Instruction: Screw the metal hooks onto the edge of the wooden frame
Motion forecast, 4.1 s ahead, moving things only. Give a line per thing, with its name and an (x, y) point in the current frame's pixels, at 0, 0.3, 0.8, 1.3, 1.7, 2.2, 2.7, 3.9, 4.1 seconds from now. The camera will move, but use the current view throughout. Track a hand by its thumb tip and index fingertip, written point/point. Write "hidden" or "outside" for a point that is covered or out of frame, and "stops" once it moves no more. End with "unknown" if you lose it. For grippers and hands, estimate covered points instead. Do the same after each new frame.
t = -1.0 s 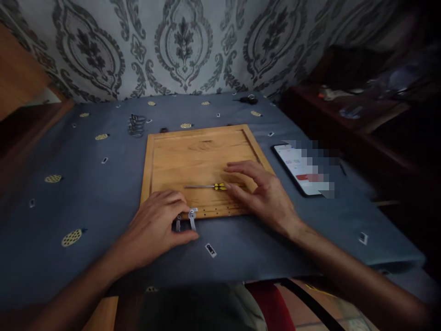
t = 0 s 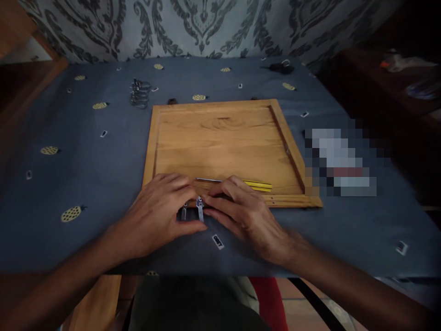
left hand: (204, 222)/(195, 204) (202, 228)/(193, 196) (199, 227)/(195, 199) (186, 226)/(186, 200) (188, 224)/(184, 201) (189, 221)/(183, 203) (189, 225)/(184, 198) (203, 222)/(198, 203) (202, 221)/(198, 204)
right hand: (205, 207)/(202, 207) (206, 207)/(203, 207) (205, 207)/(203, 206) (205, 207)/(202, 205) (205, 207)/(202, 206) (205, 207)/(202, 205) (205, 206)/(202, 206) (206, 206)/(201, 205) (222, 197)/(213, 189)

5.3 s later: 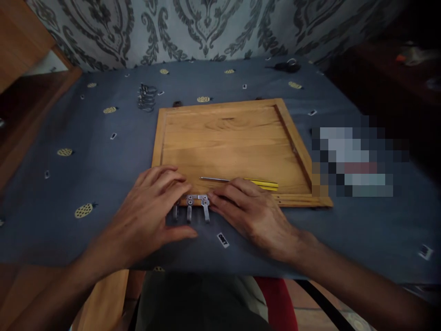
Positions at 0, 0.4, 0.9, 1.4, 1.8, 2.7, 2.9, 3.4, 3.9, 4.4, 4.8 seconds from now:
yellow and black screwdriver: (255, 183) (255, 183) (255, 183) (255, 183) (255, 183) (255, 183) (255, 183) (246, 183) (252, 180) (264, 182) (286, 185)
left hand: (196, 230)/(192, 192) (191, 222)/(188, 197) (194, 218)/(191, 200) (202, 225)/(193, 195) (211, 223)/(200, 201) (208, 220)/(201, 203) stops
right hand: (212, 204)/(208, 201) (212, 204)/(208, 201) (211, 204)/(208, 200) (212, 203)/(209, 202) (211, 204)/(210, 202) (212, 202)/(209, 203) (211, 202)/(209, 202) (247, 188)/(240, 178) (260, 183)/(257, 183) unknown

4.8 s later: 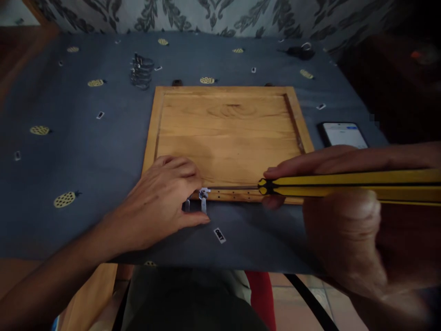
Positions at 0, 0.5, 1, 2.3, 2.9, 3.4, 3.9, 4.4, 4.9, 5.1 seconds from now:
yellow and black screwdriver: (320, 187) (280, 185) (255, 179) (250, 174) (252, 174) (286, 170) (269, 174) (249, 179) (244, 180) (244, 178)
right hand: (295, 183)/(282, 177) (281, 185)/(270, 171) (237, 187)/(232, 170) (216, 189)/(242, 191) (216, 189)/(244, 191) (234, 181)/(270, 181) (221, 188)/(246, 180) (216, 200)/(220, 191) (208, 198)/(224, 194) (207, 197)/(223, 194)

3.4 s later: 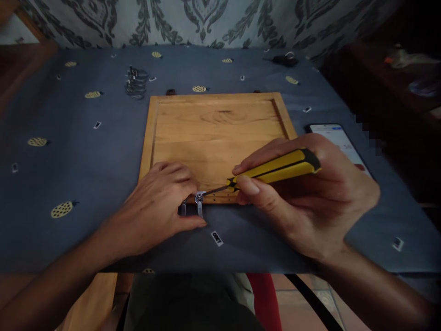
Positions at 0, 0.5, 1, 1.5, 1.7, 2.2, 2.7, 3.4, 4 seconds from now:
yellow and black screwdriver: (265, 172) (251, 176) (236, 181) (232, 181) (232, 179) (314, 171) (264, 181) (252, 187) (256, 176)
right hand: (223, 184)/(255, 183) (212, 191)/(235, 182) (208, 203)/(212, 194) (200, 201)/(215, 197) (200, 200)/(214, 197) (231, 185)/(253, 201) (220, 198)/(248, 201) (214, 200)/(229, 204) (219, 191)/(231, 189)

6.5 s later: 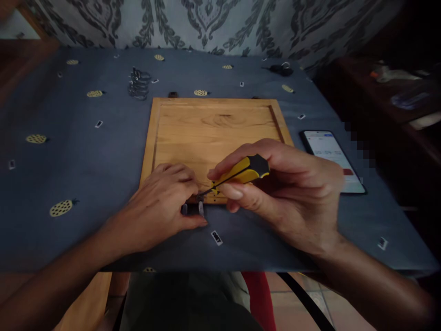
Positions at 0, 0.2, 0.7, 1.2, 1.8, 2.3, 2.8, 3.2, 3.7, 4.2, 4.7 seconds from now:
yellow and black screwdriver: (237, 173) (268, 174) (264, 174) (255, 175) (240, 175) (242, 181) (239, 180) (238, 180) (270, 174) (251, 179) (241, 190)
right hand: (211, 190)/(218, 179) (240, 175)/(244, 165) (243, 177)/(249, 171) (233, 179)/(242, 176) (215, 185)/(218, 177) (219, 198)/(217, 188) (216, 196)/(220, 194) (210, 197)/(217, 186) (240, 179)/(255, 181) (220, 193)/(236, 181) (216, 202)/(218, 190)

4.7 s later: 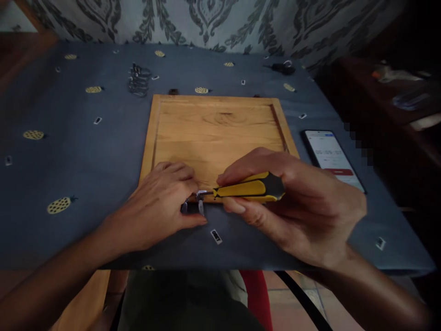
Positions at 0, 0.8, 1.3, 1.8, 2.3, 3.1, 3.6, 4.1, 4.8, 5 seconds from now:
yellow and black screwdriver: (243, 188) (240, 186) (235, 186) (289, 169) (269, 185) (260, 188) (249, 194) hidden (263, 171) (259, 173)
left hand: (205, 212)/(192, 203) (205, 214)/(195, 203) (204, 216)/(194, 205) (204, 217)/(194, 203) (204, 215)/(195, 202) (204, 213)/(197, 201) (208, 205)/(200, 201) (203, 216)/(197, 199) (205, 216)/(195, 203) (204, 215)/(199, 202)
right hand: (218, 201)/(220, 188) (223, 201)/(208, 182) (223, 194)/(197, 187) (273, 169)/(267, 159) (250, 192)/(241, 176) (239, 198)/(238, 187) (227, 202)/(229, 196) (312, 165)/(320, 156) (243, 176)/(249, 175) (239, 180)/(242, 177)

